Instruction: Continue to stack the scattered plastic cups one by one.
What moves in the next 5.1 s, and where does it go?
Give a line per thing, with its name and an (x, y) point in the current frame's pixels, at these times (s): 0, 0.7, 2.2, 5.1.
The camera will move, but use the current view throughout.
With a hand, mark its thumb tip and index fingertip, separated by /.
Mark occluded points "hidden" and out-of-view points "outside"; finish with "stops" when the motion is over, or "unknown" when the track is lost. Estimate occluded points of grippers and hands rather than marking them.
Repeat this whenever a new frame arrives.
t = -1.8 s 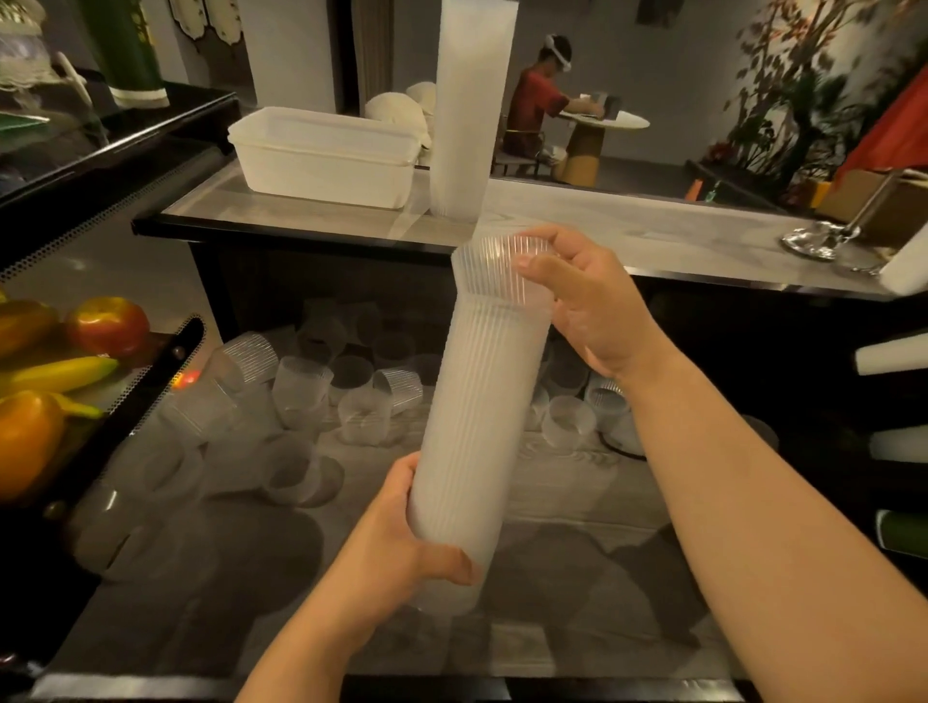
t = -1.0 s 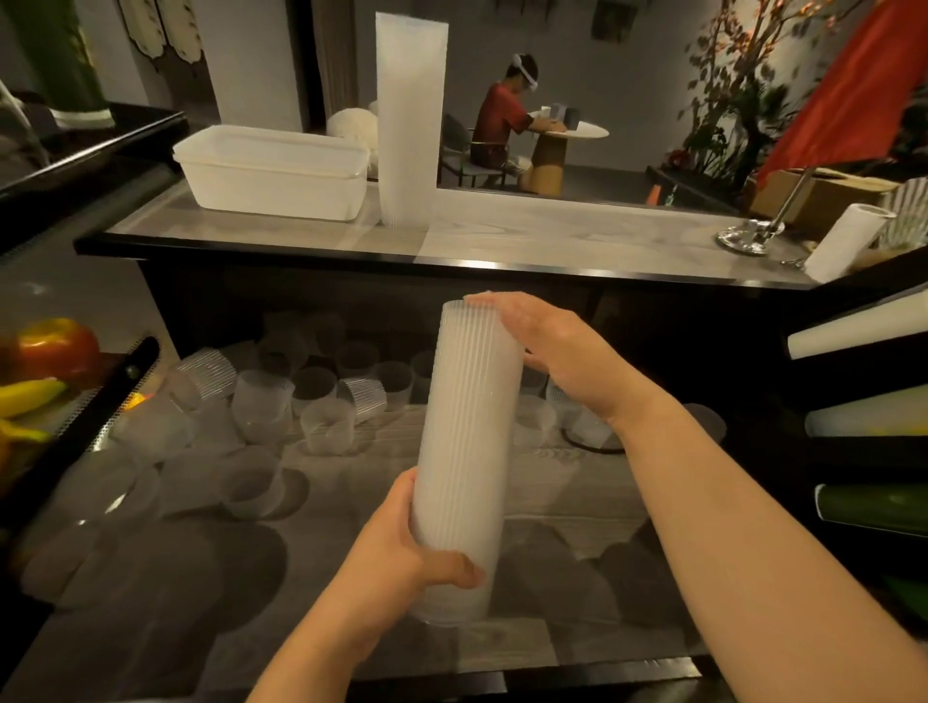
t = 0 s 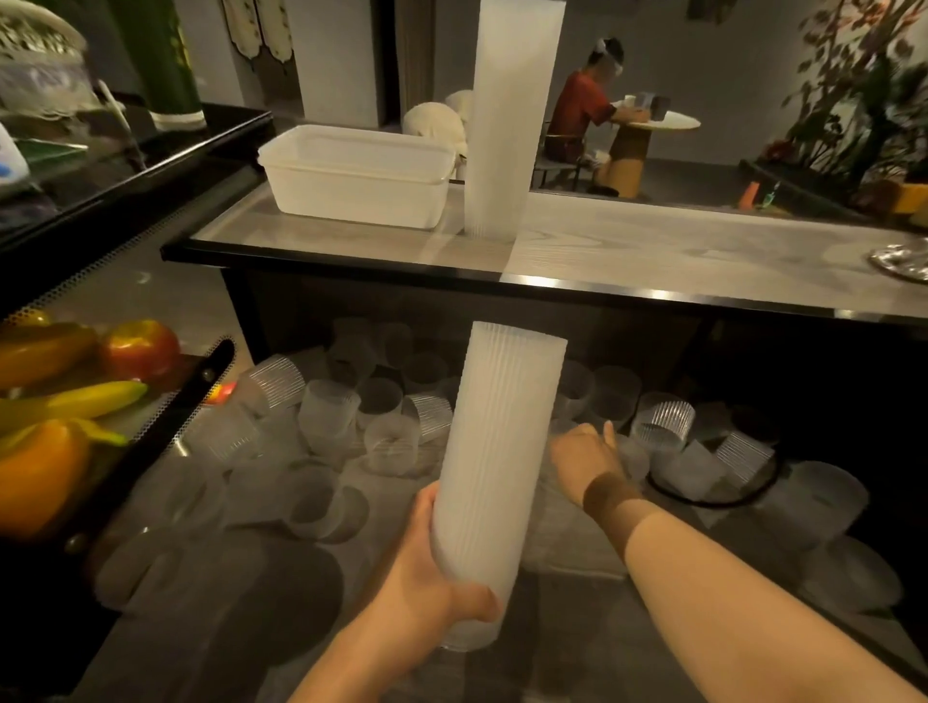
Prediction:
tall stack of ribbed plastic cups: (497, 478) (526, 501) (569, 497) hidden
clear ribbed plastic cup: (631, 458) (631, 458) (631, 458) (616, 315)
left hand: (507, 603)/(466, 487) (523, 640)/(487, 503) (539, 597)/(505, 492) unknown
right hand: (575, 460)/(561, 457) (614, 247)/(601, 258) (636, 263)/(594, 242) (590, 284)/(555, 265)

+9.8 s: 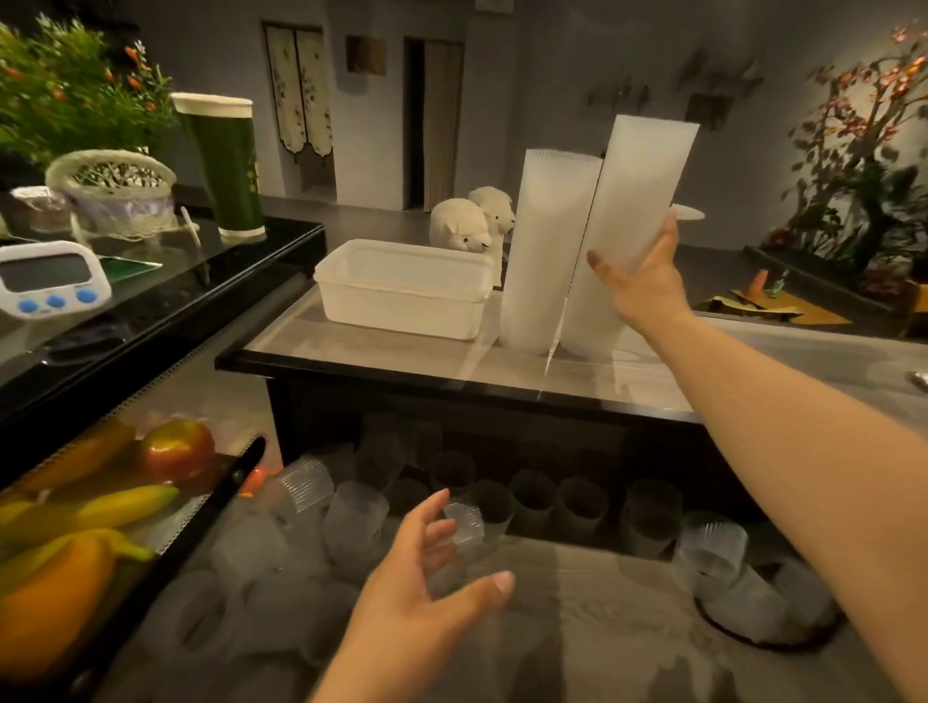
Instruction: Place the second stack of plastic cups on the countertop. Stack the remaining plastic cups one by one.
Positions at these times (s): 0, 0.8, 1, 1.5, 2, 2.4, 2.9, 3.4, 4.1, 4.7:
short stack of clear plastic cups: hidden hidden hidden hidden hidden hidden (303, 681) (297, 698) (394, 694) outside
clear ribbed plastic cup: (333, 632) (333, 632) (333, 632) (333, 632) (333, 632) hidden hidden hidden (467, 586) (452, 617)
left hand: (521, 602)/(453, 487) (321, 624)/(289, 577) (237, 686)/(202, 655) outside (250, 676)/(260, 655) (301, 658)/(311, 638) outside/(340, 672) outside outside outside
right hand: (590, 251)/(671, 210) (441, 625)/(462, 552) outside/(431, 679) outside outside outside (385, 692)/(399, 636) (349, 664)/(368, 608) (475, 583)/(490, 612) (450, 614)/(455, 589)

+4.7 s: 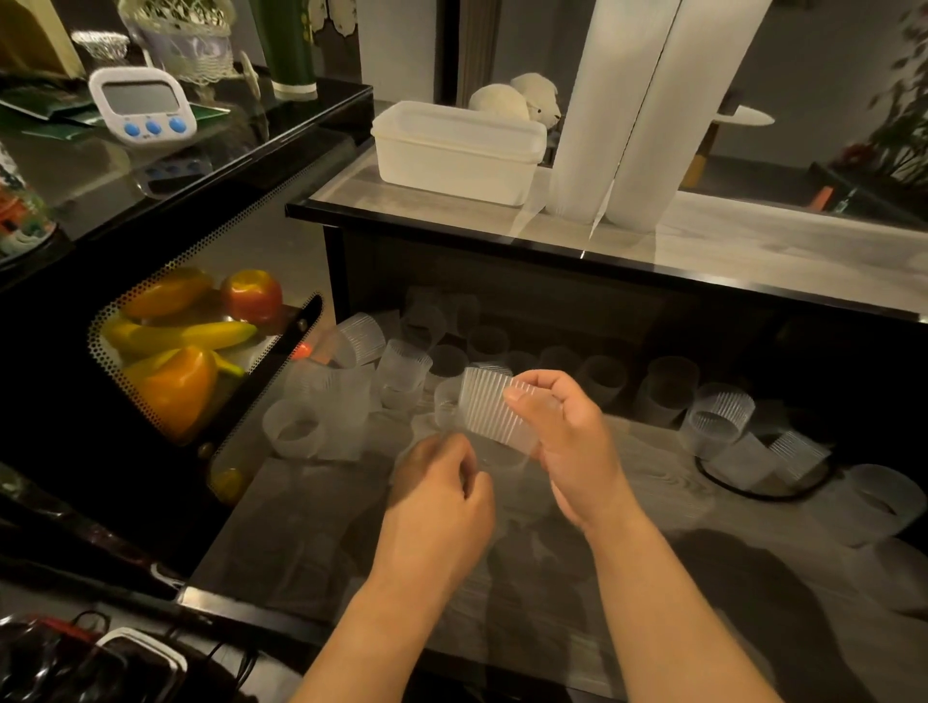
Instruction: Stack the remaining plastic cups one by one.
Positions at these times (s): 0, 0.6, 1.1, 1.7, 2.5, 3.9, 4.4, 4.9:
short stack of clear plastic cups: (442, 461) (474, 452) (458, 444) (440, 448) (478, 448) (440, 429) (459, 437) (471, 431)
clear ribbed plastic cup: (500, 407) (475, 417) (461, 429) hidden hidden hidden hidden hidden
clear ribbed plastic cup: (458, 403) (458, 403) (458, 403) (456, 405) (481, 420) hidden hidden hidden
clear ribbed plastic cup: (491, 382) (491, 382) (491, 382) (491, 382) (491, 382) (483, 380) (513, 350) (471, 415)
left hand: (470, 470)/(473, 482) (501, 477)/(426, 388) (488, 452)/(427, 374) (473, 467)/(412, 400) (517, 474)/(437, 386) (473, 449)/(420, 409) (499, 466)/(428, 381) (506, 456)/(435, 367)
right hand: (505, 390)/(507, 381) (483, 415)/(488, 352) (451, 408)/(424, 399) (461, 426)/(465, 415) (489, 411)/(484, 396) (499, 399)/(490, 373) (518, 342)/(515, 331) (474, 413)/(460, 402)

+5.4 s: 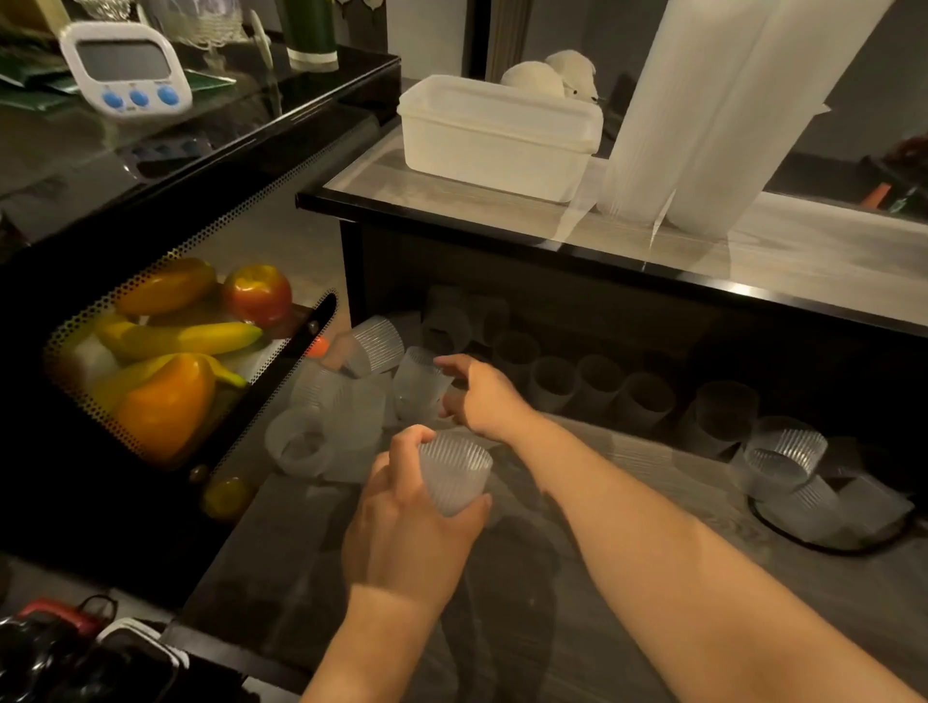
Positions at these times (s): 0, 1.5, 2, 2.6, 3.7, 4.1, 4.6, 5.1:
short stack of clear plastic cups: (454, 474) (405, 483) (363, 471) (372, 466) (347, 457) (318, 463) (326, 466) (304, 481)
clear ribbed plastic cup: (422, 383) (402, 463) hidden hidden hidden hidden hidden hidden
clear ribbed plastic cup: hidden hidden hidden (400, 366) (348, 432) hidden hidden hidden
left hand: (490, 494)/(431, 431) (444, 506)/(369, 411) (407, 491)/(322, 425) (416, 488)/(309, 403) (394, 476)/(291, 409) (370, 476)/(258, 415) (376, 481)/(272, 416) (348, 504)/(264, 445)
right hand: (449, 400)/(435, 360) (408, 478)/(378, 474) (360, 425)/(353, 387) (426, 340)/(423, 373) (378, 412)/(366, 384) (330, 447)/(332, 409) (344, 471)/(337, 439) (369, 477)/(367, 457)

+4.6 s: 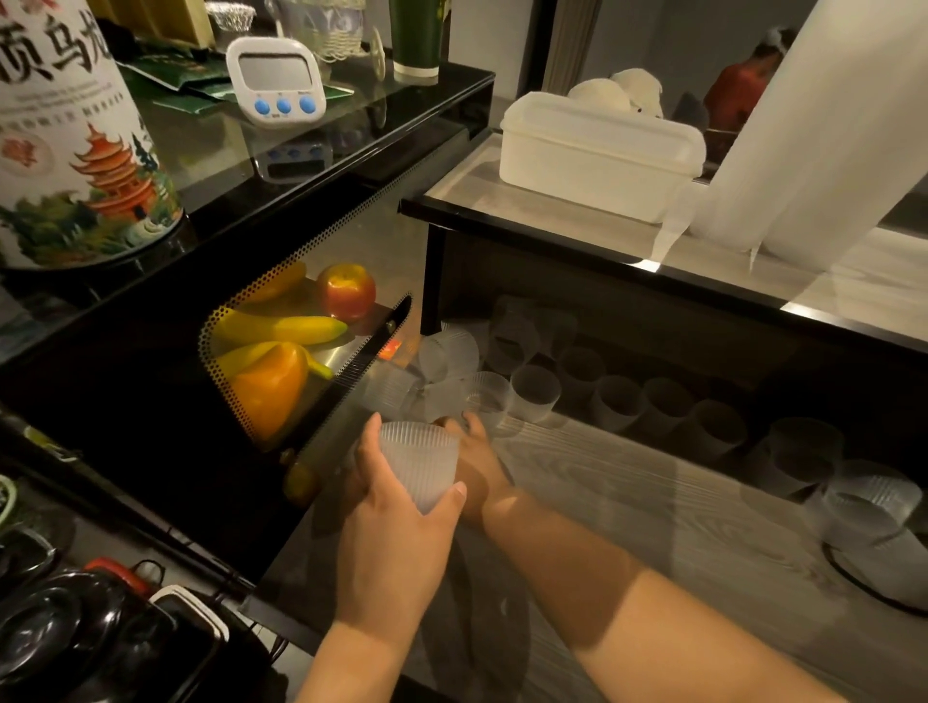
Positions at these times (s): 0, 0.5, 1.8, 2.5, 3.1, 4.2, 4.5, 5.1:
short stack of clear plastic cups: (420, 464) (387, 475) (367, 460) (431, 467) (501, 490) (466, 473) (470, 472) (467, 490)
clear ribbed plastic cup: hidden hidden (443, 420) (512, 390) (525, 427) hidden hidden hidden
clear ribbed plastic cup: (486, 399) (486, 399) (486, 399) (486, 399) (486, 399) (486, 399) (499, 399) (506, 422)
left hand: (465, 484)/(375, 410) (427, 503)/(353, 436) (408, 488)/(332, 411) (466, 508)/(395, 405) (548, 529)/(445, 394) (497, 527)/(429, 406) (499, 527)/(432, 406) (491, 548)/(436, 427)
right hand: (417, 469)/(409, 438) (438, 478)/(435, 458) (427, 465)/(429, 434) (533, 393)/(534, 373) (562, 423)/(543, 388) (453, 429)/(454, 395) (462, 429)/(467, 397) (515, 410)/(520, 391)

